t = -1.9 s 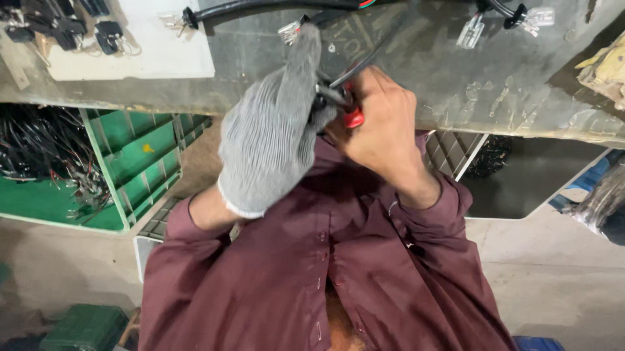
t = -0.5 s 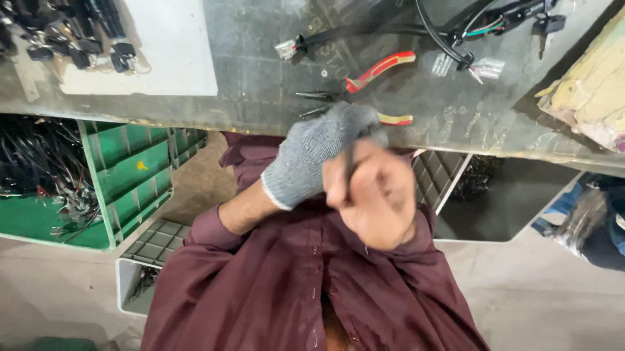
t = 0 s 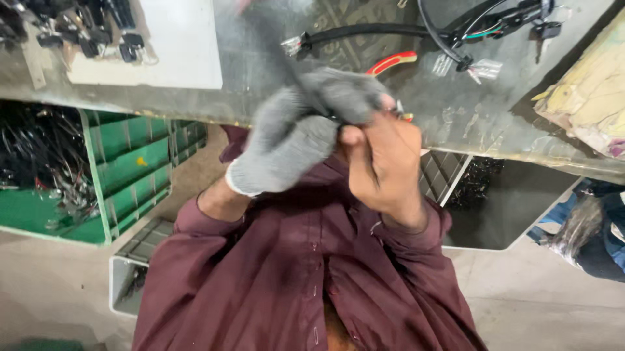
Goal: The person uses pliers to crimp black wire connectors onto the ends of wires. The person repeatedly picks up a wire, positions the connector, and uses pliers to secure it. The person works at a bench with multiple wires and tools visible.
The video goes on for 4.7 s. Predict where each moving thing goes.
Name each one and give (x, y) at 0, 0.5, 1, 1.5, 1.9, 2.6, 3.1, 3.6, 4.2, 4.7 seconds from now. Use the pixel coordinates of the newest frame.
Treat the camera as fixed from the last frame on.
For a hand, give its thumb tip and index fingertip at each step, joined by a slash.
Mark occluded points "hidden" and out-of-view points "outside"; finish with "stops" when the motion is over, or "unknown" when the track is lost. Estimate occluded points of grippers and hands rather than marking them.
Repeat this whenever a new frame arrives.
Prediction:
red and yellow needle-nose pliers: (383, 66) (383, 66) (383, 66) (383, 66) (383, 66) (383, 66) (383, 66) (378, 105) (366, 104) (363, 117)
ignition switch with black cable: (298, 83) (473, 207) (334, 101) (256, 113) (290, 65) (255, 127) (294, 66) (382, 93) (360, 72) (384, 79)
left hand: (320, 127)/(339, 103) (421, 221)/(427, 205) (321, 99)/(328, 79) (342, 128)/(323, 93) (344, 129)/(338, 103) (324, 156)/(332, 145) (300, 100)/(309, 70) (328, 138)/(343, 100) (341, 153)/(326, 82) (315, 134)/(323, 96)
right hand: (351, 121)/(358, 120) (556, 213)/(569, 167) (338, 122)/(339, 86) (351, 131)/(350, 99) (353, 117)/(347, 103) (329, 161)/(320, 150) (325, 136)/(357, 70) (361, 110)/(370, 91) (341, 120)/(361, 100) (355, 129)/(371, 116)

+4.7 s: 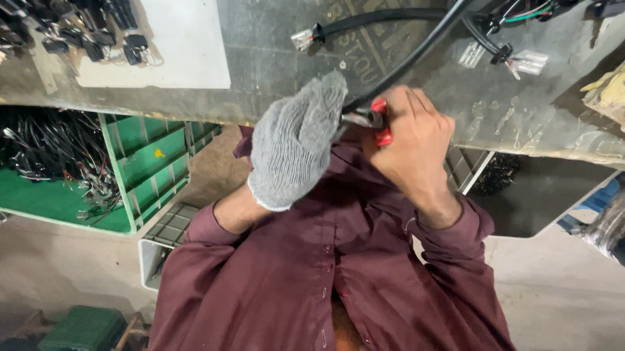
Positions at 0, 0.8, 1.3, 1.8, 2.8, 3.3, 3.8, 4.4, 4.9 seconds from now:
red and yellow needle-nose pliers: (377, 121) (370, 117) (362, 90) stops
ignition switch with black cable: (402, 70) (416, 97) hidden hidden hidden hidden hidden hidden hidden
ignition switch with black cable: (405, 14) (405, 14) (384, 17) (589, 33) (311, 77) (474, 187) (371, 83) (257, 103) (294, 73)
left hand: (326, 130)/(334, 90) (344, 160)/(341, 92) (188, 63)/(112, 13) (378, 103)/(376, 43) (317, 95)/(323, 91) (426, 205)/(424, 156) (347, 133)/(362, 137) (356, 133)/(341, 92) (353, 115)/(348, 84)
right hand: (370, 123)/(388, 110) (332, 110)/(363, 93) (400, 27)/(409, 3) outside (325, 139)/(333, 133) (617, 268)/(570, 252) (454, 87)/(442, 73) (365, 134)/(372, 95) (358, 131)/(372, 91)

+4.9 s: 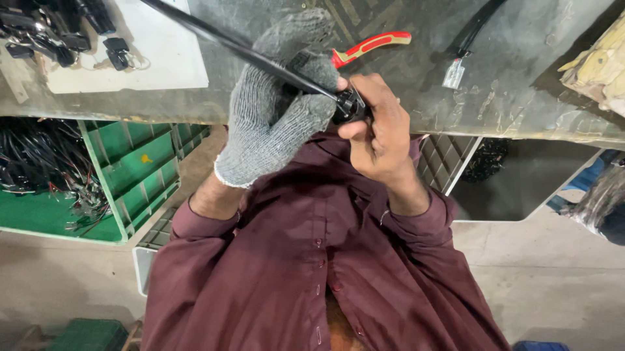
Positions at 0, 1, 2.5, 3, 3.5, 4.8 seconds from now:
red and yellow needle-nose pliers: (350, 57) (350, 57) (350, 57) (378, 106) (366, 113) hidden
ignition switch with black cable: (269, 64) (261, 57) (239, 39) (349, 68) (369, 79) (385, 104)
left hand: (332, 104)/(325, 73) (338, 104)/(330, 50) (277, 90)/(278, 49) (317, 143)/(323, 100) (327, 105)/(332, 57) (336, 161)/(334, 84)
right hand: (340, 121)/(352, 80) (337, 118)/(344, 82) (303, 126)/(334, 57) (344, 111)/(362, 82) (336, 92)/(362, 81) (311, 95)/(348, 88)

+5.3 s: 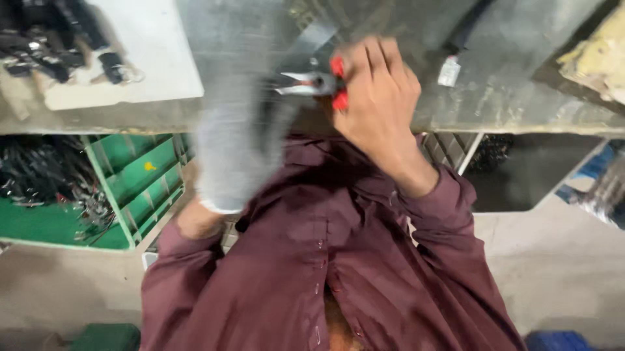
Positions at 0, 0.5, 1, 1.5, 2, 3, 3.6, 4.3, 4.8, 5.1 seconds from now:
red and yellow needle-nose pliers: (336, 84) (363, 52) stops
ignition switch with black cable: hidden hidden (547, 94) (435, 80) (390, 137) (444, 214) (286, 43) (265, 78) (279, 101) (254, 147)
left hand: (280, 102)/(256, 81) (230, 54)/(193, 2) (363, 105)/(346, 12) (389, 165)/(394, 111) (350, 99)/(370, 68) (406, 225)/(409, 203) (306, 91)/(311, 63) (337, 116)/(326, 75) (344, 134)/(345, 98) (323, 163)/(334, 138)
right hand: (324, 90)/(347, 44) (557, 3)/outside outside outside/(615, 1) (413, 191)/(367, 187) outside/(591, 196) (314, 106)/(356, 55) (356, 114)/(348, 81) (346, 119)/(331, 99) (334, 163)/(324, 154)

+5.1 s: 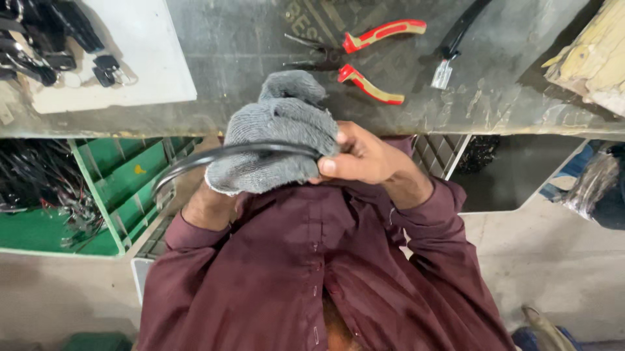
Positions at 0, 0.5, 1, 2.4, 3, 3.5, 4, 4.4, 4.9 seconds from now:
red and yellow needle-nose pliers: (353, 59) (353, 59) (420, 76) (351, 117) (355, 123) (380, 36) stops
ignition switch with black cable: (244, 148) (268, 48) (302, 64) (360, 71) (363, 97) hidden hidden hidden hidden
ignition switch with black cable: hidden hidden hidden hidden hidden hidden (318, 12) (347, 52) (353, 132)
left hand: (313, 163)/(324, 139) (282, 90)/(274, 42) (320, 147)/(314, 120) (302, 131)/(302, 91) (318, 172)/(321, 99) (108, 60)/(29, 4) (288, 72)/outside (310, 93)/(297, 23) (317, 151)/(311, 98)
right hand: (324, 163)/(315, 155) (297, 134)/(335, 66) (378, 79)/(385, 57) (352, 119)/(361, 103) (323, 115)/(343, 99) unknown

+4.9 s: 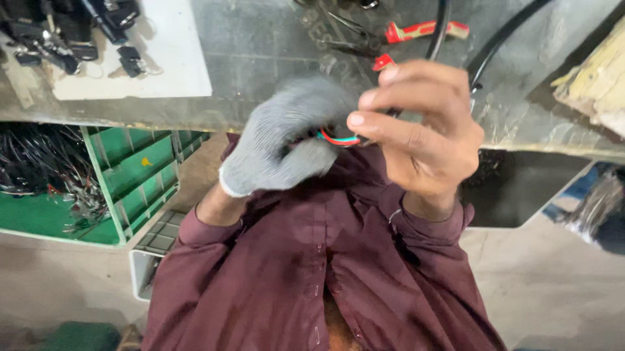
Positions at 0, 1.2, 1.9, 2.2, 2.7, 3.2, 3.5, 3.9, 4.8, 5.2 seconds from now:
red and yellow needle-nose pliers: (391, 47) (391, 47) (391, 47) (391, 47) (391, 47) (391, 47) (391, 47) (391, 47) (393, 62) (369, 114)
ignition switch with black cable: (363, 138) (218, 63) (436, 159) (315, 74) (235, 101) (255, 91) (300, 66) (279, 146) (341, 70) (392, 90)
left hand: (326, 156)/(325, 104) (289, 118)/(313, 107) (362, 181)/(376, 173) (323, 123)/(335, 106) (325, 124)/(307, 84) (337, 131)/(333, 96) (343, 121)/(339, 94) (337, 171)/(352, 147) (317, 126)/(325, 104) (333, 157)/(339, 100)
right hand: (367, 110)/(369, 97) (334, 133)/(351, 106) outside/(583, 151) (349, 116)/(335, 89) (341, 128)/(341, 97) (347, 128)/(351, 97) (351, 121)/(345, 105) (342, 164)/(331, 157) (368, 88)/(411, 47) (350, 99)/(365, 84)

